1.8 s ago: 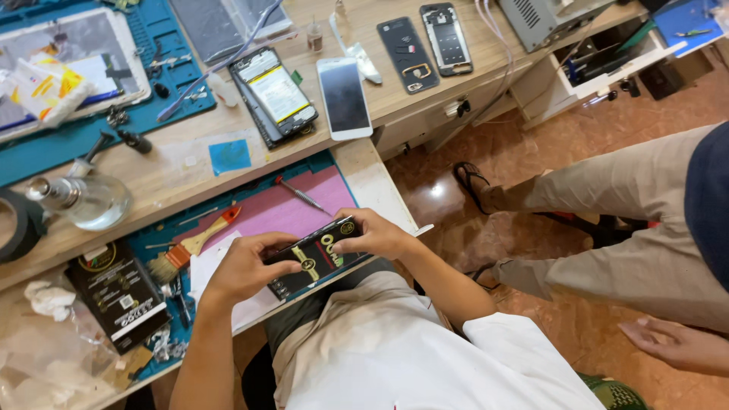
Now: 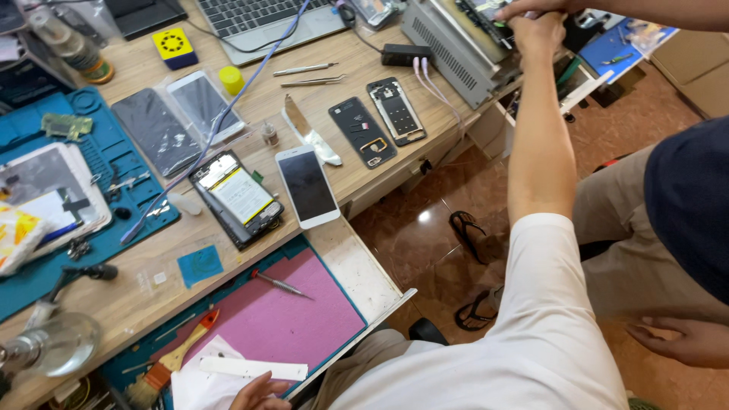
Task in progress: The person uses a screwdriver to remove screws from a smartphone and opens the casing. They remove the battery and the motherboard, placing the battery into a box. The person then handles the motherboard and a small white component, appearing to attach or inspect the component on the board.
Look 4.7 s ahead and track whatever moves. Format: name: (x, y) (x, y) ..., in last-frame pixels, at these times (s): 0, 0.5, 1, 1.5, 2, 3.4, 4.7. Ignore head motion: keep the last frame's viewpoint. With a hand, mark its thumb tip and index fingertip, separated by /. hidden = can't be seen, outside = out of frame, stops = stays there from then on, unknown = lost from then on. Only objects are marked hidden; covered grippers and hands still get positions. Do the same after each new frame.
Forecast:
black box with yellow-green lettering: (492, 16) (442, 42) stops
right hand: (509, 15)/(557, 12) (539, 27)/(541, 25) (406, 197)/(400, 194) (265, 318)/(271, 315) (270, 333)/(274, 328) (478, 24)/(498, 6) (469, 7)/outside

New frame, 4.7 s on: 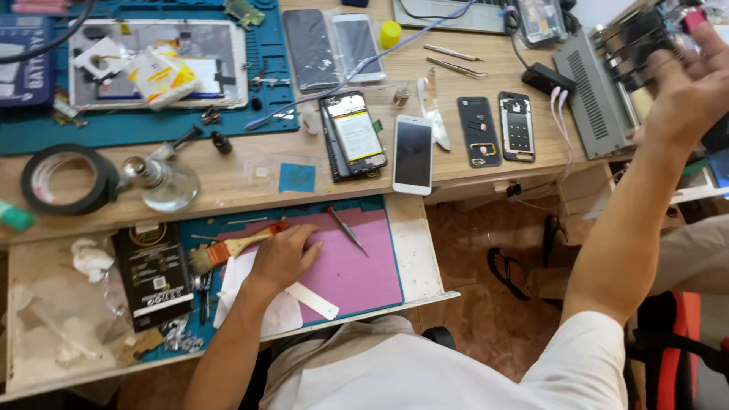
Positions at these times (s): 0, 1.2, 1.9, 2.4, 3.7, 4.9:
dark blue circuit board with gold patches: hidden (299, 233) (300, 240) (282, 229) (281, 235) (291, 242)
left hand: (317, 245)/(315, 230) (260, 222)/(272, 225) (251, 219)/(270, 227) (256, 222)/(258, 225) (255, 229)/(262, 229) (259, 245)/(261, 218)
right hand: (650, 59)/(686, 35) (329, 225)/(321, 215) (324, 231)/(317, 215) (335, 216)/(322, 209) (304, 261)/(312, 197) (322, 247)/(311, 248)

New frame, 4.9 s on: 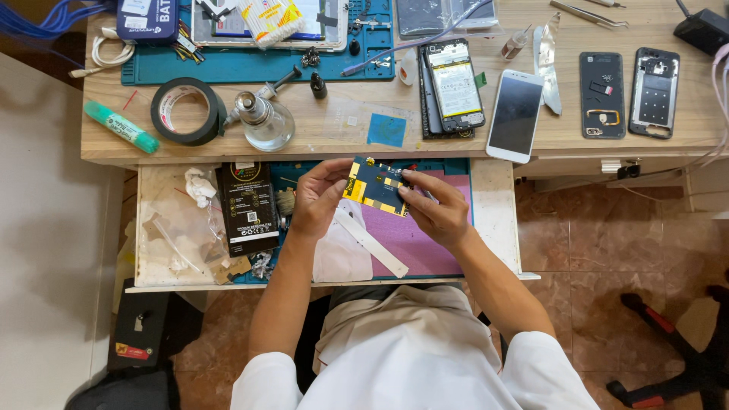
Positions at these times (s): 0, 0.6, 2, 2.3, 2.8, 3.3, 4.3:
right hand: (408, 196)/(399, 195) (407, 195)/(410, 183) (397, 204)/(410, 187) (396, 200)/(407, 188) (394, 207)/(419, 180) (395, 207)/(418, 181) (395, 206)/(415, 188)

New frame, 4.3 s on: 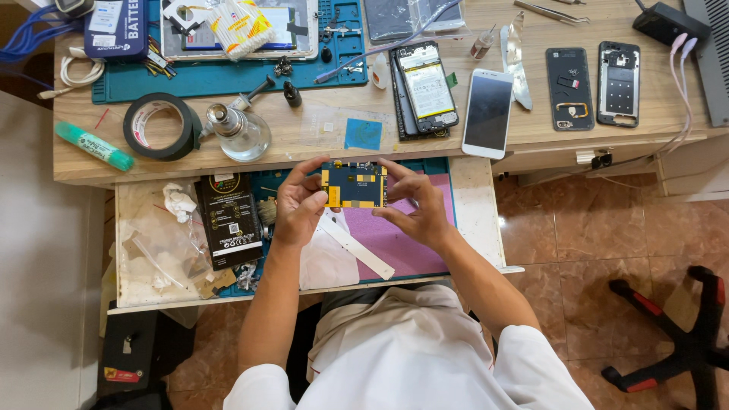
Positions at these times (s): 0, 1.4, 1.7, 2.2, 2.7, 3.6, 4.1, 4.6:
yellow and white cotton swab packet: (240, 28) (240, 28) (240, 28) (240, 28) (240, 28) outside outside outside
left hand: (321, 198)/(323, 158) (323, 190)/(321, 159) (327, 183)/(323, 159) (336, 190)/(334, 165) (328, 181)/(331, 162) (333, 182)/(338, 167) stops
right hand: (374, 209)/(392, 190) (370, 211)/(379, 189) (367, 213)/(383, 167) (380, 191)/(382, 157) (235, 26)/outside outside outside outside

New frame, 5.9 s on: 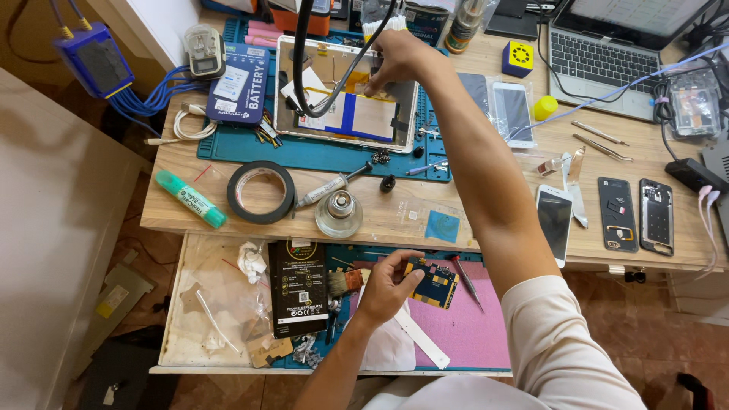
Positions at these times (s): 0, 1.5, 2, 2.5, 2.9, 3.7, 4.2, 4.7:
dark blue circuit board with gold patches: (431, 284) (430, 282) (425, 277) (432, 335) (424, 376) (363, 402) (450, 337) (452, 328)
opened tablet casing with battery: (345, 93) (404, 74) (504, 171) (605, 268) (611, 317) (598, 320) (601, 332) (578, 332)
long white plastic strip: (419, 336) (419, 336) (419, 336) (419, 336) (420, 335) (400, 335) (414, 350) (414, 350)
white square piece with round hole: (305, 91) hidden hidden (561, 260) (569, 314) (560, 321) (561, 331) (540, 331)
left hand: (422, 272)/(424, 258) (421, 273)/(424, 258) (415, 266)/(417, 254) (442, 307)/(448, 298) (438, 349)/(453, 341) (378, 371)/(400, 358) (470, 316)/(485, 290) (470, 305)/(468, 303)
right hand: (366, 94)/(374, 68) (430, 18)/(443, 42) unknown

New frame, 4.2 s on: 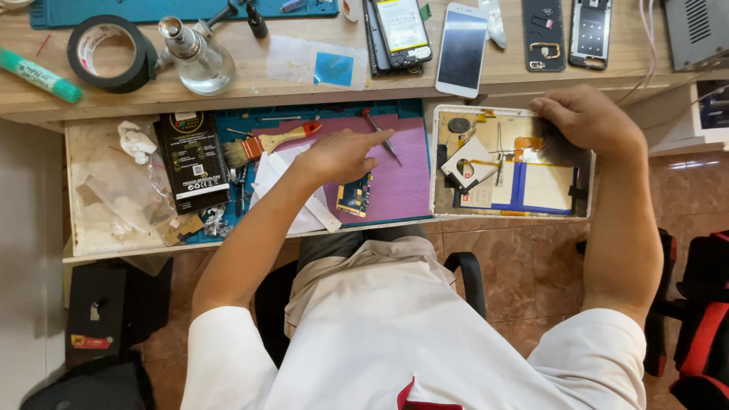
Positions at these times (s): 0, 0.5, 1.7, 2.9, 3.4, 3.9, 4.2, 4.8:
dark blue circuit board with gold patches: (355, 191) (362, 185) (252, 232) (254, 231) (366, 152) (414, 137) stops
opened tablet casing with battery: (513, 162) (493, 169) (388, 170) (384, 176) stops
small screwdriver with red cap: (382, 136) (372, 137) (275, 183) (284, 180) stops
white square piece with round hole: (469, 166) (452, 173) (352, 177) (350, 183) (350, 183) (350, 183) (355, 187) (357, 189)
left hand: (371, 164)/(389, 138) (376, 157)/(379, 159) (271, 194)/(281, 197) (263, 189)/(274, 186) (344, 123)/(353, 108) (366, 183)/(363, 161) (364, 195)/(356, 165) (359, 195)/(360, 164)
right hand: (534, 104)/(555, 127) (510, 111)/(523, 137) (394, 120)/(404, 127) (403, 134)/(393, 122) (394, 149)/(383, 134) (434, 131)/(434, 113) stops

